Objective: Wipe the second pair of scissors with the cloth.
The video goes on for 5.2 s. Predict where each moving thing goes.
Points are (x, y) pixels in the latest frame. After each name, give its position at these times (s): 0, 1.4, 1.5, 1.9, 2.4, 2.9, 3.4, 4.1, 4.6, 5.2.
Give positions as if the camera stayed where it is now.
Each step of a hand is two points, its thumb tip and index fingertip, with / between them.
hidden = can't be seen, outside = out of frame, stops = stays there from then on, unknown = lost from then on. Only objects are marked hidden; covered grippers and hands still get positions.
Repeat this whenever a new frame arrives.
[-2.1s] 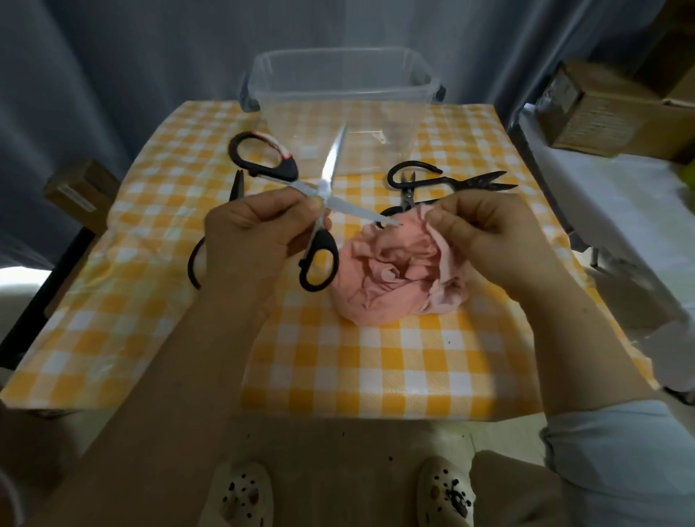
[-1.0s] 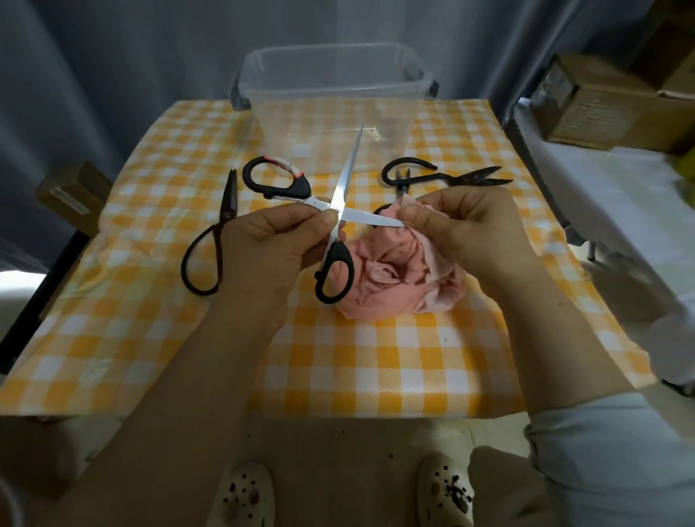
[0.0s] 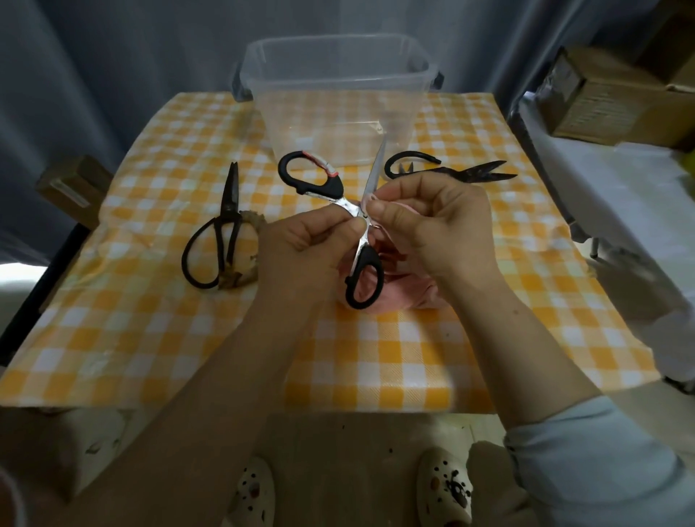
silver scissors with black and red handles: (362, 213) (358, 218) (357, 223) (358, 220) (359, 217) (356, 220) (347, 204) (344, 212) (341, 209) (348, 207)
pink cloth: (400, 278) (396, 283) (394, 284) (393, 285) (396, 289) (414, 247) (393, 274) (392, 281) (388, 282) (397, 284)
left hand: (357, 224)/(366, 215) (364, 248)/(378, 234) (361, 247)/(370, 244) (368, 245)/(376, 230) (367, 239)/(369, 218) (358, 240)/(360, 226) (343, 219)/(348, 206) (331, 202)/(339, 206) (327, 199)/(334, 204) (332, 198)/(342, 201)
right hand: (365, 203)/(376, 200) (362, 208)/(361, 208) (362, 216)/(363, 215) (364, 212)/(367, 212) (366, 217)/(362, 216) (442, 156)/(430, 157) (357, 205)/(356, 209) (351, 216)/(351, 218) (349, 225)/(347, 230) (356, 196)/(356, 198)

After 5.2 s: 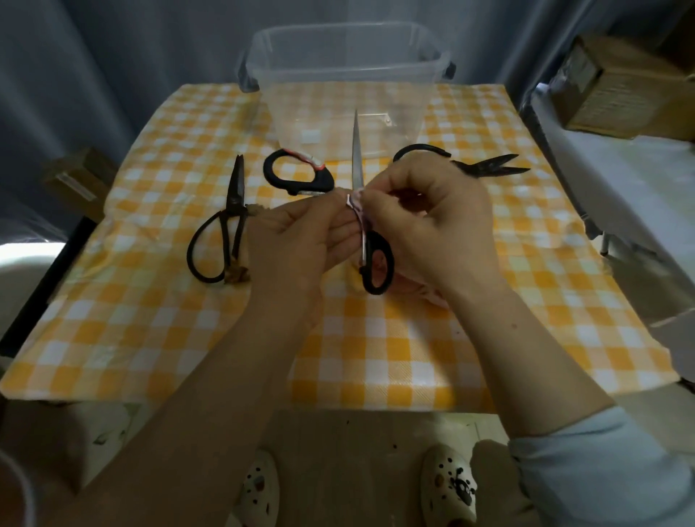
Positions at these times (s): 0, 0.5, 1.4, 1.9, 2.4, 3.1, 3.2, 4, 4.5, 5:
silver scissors with black and red handles: (357, 200) (367, 208) (361, 210) (372, 209) (371, 212) (377, 214) (379, 215) (386, 216) (392, 229) (389, 235)
pink cloth: (407, 280) (394, 258) (432, 228) (419, 252) (417, 254) (419, 249) (419, 246) (425, 257) (427, 245) (421, 242)
left hand: (341, 191)/(352, 194) (355, 193)/(372, 208) (354, 218)/(362, 207) (367, 217)/(373, 208) (369, 210)/(377, 219) (370, 216)/(381, 214) (371, 217)/(381, 214) (375, 222)/(384, 217) (383, 228)/(390, 241) (380, 230)/(384, 242)
right hand: (367, 189)/(367, 191) (368, 188)/(370, 192) (474, 136)/(471, 144) (399, 203)/(405, 187) (386, 182)/(401, 222) (399, 199)/(384, 208) (409, 200)/(387, 205) (390, 216)/(393, 210) (398, 199)/(420, 160) (402, 198)/(419, 161)

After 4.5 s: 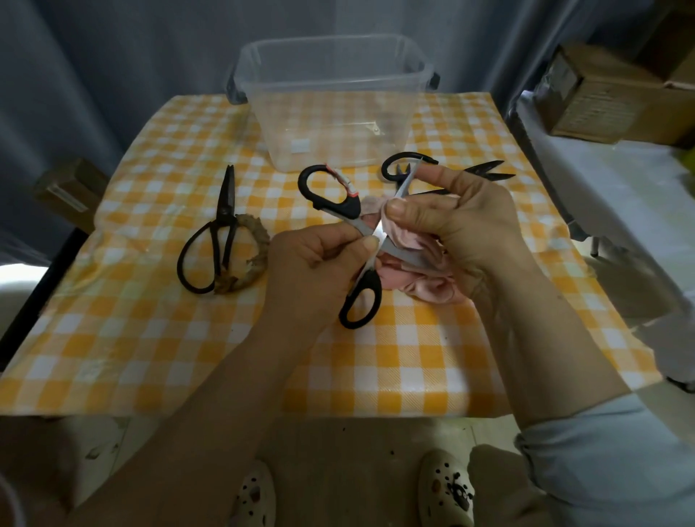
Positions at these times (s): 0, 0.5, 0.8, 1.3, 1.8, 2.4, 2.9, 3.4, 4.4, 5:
silver scissors with black and red handles: (378, 237) (376, 243) (364, 242) (370, 244) (376, 249) (368, 247) (372, 253) (355, 234) (358, 229) (368, 241)
pink cloth: (413, 252) (407, 249) (398, 260) (403, 258) (410, 244) (400, 247) (402, 244) (411, 235) (403, 266) (406, 254)
left hand: (369, 236)/(377, 249) (367, 239)/(371, 250) (361, 237)/(369, 244) (364, 242)/(372, 245) (370, 245)/(376, 254) (363, 245)/(370, 247) (364, 250)/(376, 248) (349, 233)/(357, 235) (352, 232)/(361, 225) (360, 237)/(371, 241)
right hand: (383, 208)/(404, 170) (387, 207)/(403, 170) (366, 230)/(374, 197) (375, 223)/(383, 196) (398, 205)/(408, 186) (383, 219)/(388, 202) (393, 206)/(405, 187) (412, 188)/(408, 183) (374, 231)/(366, 225) (377, 211)/(374, 226)

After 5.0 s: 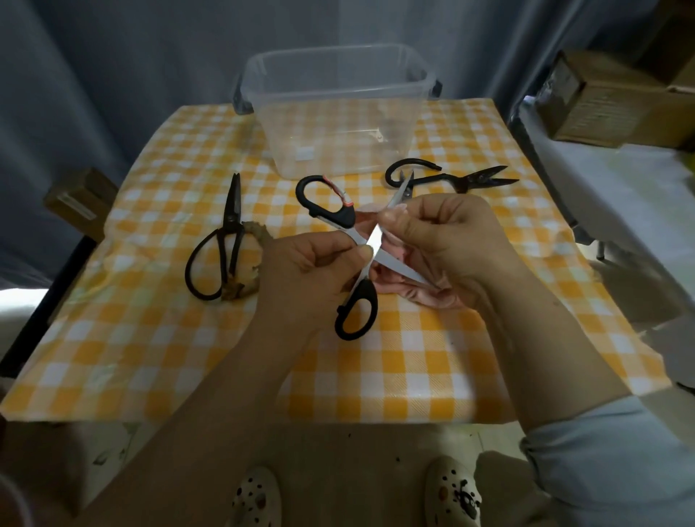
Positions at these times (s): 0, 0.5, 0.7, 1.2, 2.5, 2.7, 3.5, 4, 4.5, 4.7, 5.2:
silver scissors with black and red handles: (372, 248) (371, 249) (383, 258) (378, 263) (358, 241) (346, 232) (353, 230) (357, 237) (371, 245) (366, 244) (373, 246)
pink cloth: (410, 261) (408, 272) (413, 246) (421, 242) (424, 243) (414, 242) (417, 238) (410, 269) (410, 255) (415, 270) (412, 248)
left hand: (365, 244)/(376, 248) (366, 246)/(375, 250) (378, 251)/(382, 261) (375, 256)/(386, 264) (353, 234)/(365, 245) (343, 229)/(349, 231) (354, 232)/(354, 224) (352, 238)/(357, 232) (365, 245)/(369, 246) (359, 244)/(369, 245) (367, 246)/(375, 244)
right hand: (382, 218)/(378, 233) (369, 231)/(369, 250) (398, 199)/(394, 217) (427, 178)/(422, 203) (442, 180)/(439, 179) (420, 172)/(413, 175) (415, 180)/(411, 172) (378, 248)/(373, 230) (388, 208)/(383, 224) (373, 230)/(373, 239) (394, 209)/(398, 217)

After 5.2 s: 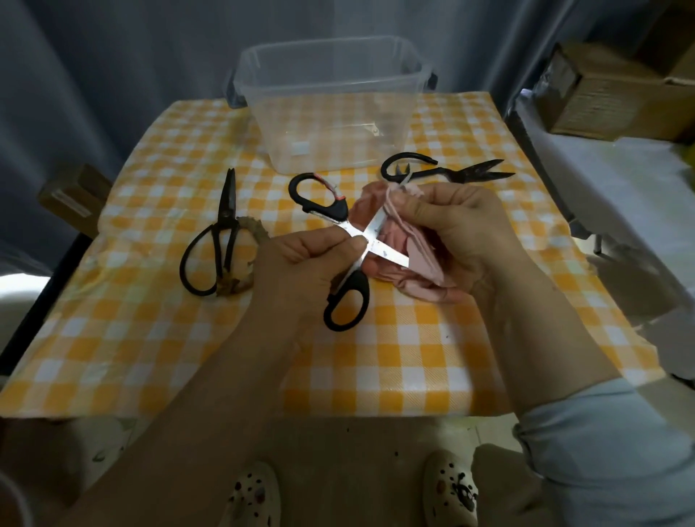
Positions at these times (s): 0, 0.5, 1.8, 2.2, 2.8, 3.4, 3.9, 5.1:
silver scissors with black and red handles: (367, 239) (359, 236) (338, 222) (333, 221) (338, 218) (336, 223) (335, 225) (362, 237)
pink cloth: (406, 241) (403, 265) (392, 241) (356, 225) (355, 245) (355, 249) (367, 250) (392, 244)
left hand: (361, 239)/(369, 237) (356, 239)/(364, 235) (335, 221)/(343, 216) (330, 221)/(342, 224) (334, 220)/(345, 217) (333, 222)/(345, 220) (328, 223)/(332, 212) (354, 233)/(363, 217)
right hand: (388, 202)/(392, 210) (360, 229)/(365, 237) (375, 188)/(366, 193) (347, 226)/(340, 221) (351, 210)/(346, 206) (348, 222)/(346, 222) (367, 221)/(364, 221) (372, 206)/(398, 176)

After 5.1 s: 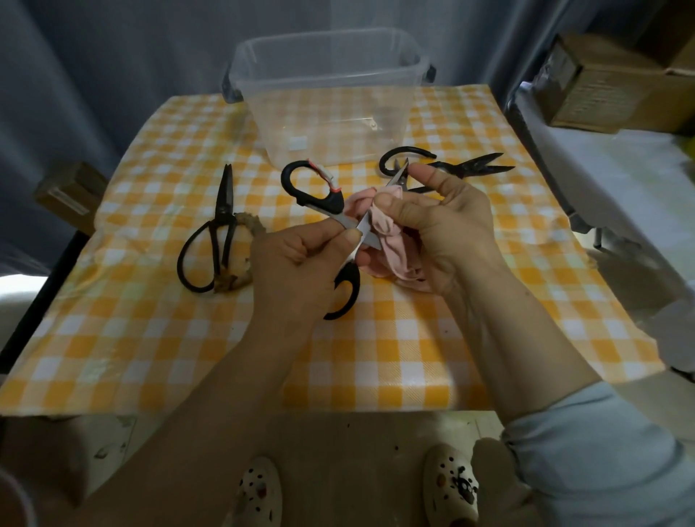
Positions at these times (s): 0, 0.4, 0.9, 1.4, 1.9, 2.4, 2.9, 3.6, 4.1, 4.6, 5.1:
silver scissors with black and red handles: (361, 231) (368, 237) (332, 195) (338, 202) (345, 199) (357, 213) (364, 230) (375, 228) (361, 240) (352, 236) (356, 230)
pink cloth: (391, 239) (407, 230) (394, 247) (401, 285) (403, 296) (435, 220) (409, 266) (408, 244) (411, 252) (373, 243) (381, 254)
left hand: (352, 228)/(361, 212) (358, 234)/(367, 236) (309, 210)/(319, 182) (316, 222)/(314, 166) (276, 170)/(296, 186) (313, 210)/(315, 201) (325, 220)/(331, 216) (337, 226)/(344, 217) (347, 244)/(357, 240) (344, 238)/(355, 233) (349, 240)/(363, 232)
right hand: (371, 200)/(397, 169) (404, 181)/(431, 161) (380, 199)/(374, 196) (367, 241)/(367, 254) (380, 252)/(377, 256) (438, 141)/(451, 114) (360, 223)/(358, 214) (365, 214)/(377, 196) (371, 189)/(378, 179) (354, 231)/(347, 219) (356, 213)/(359, 211)

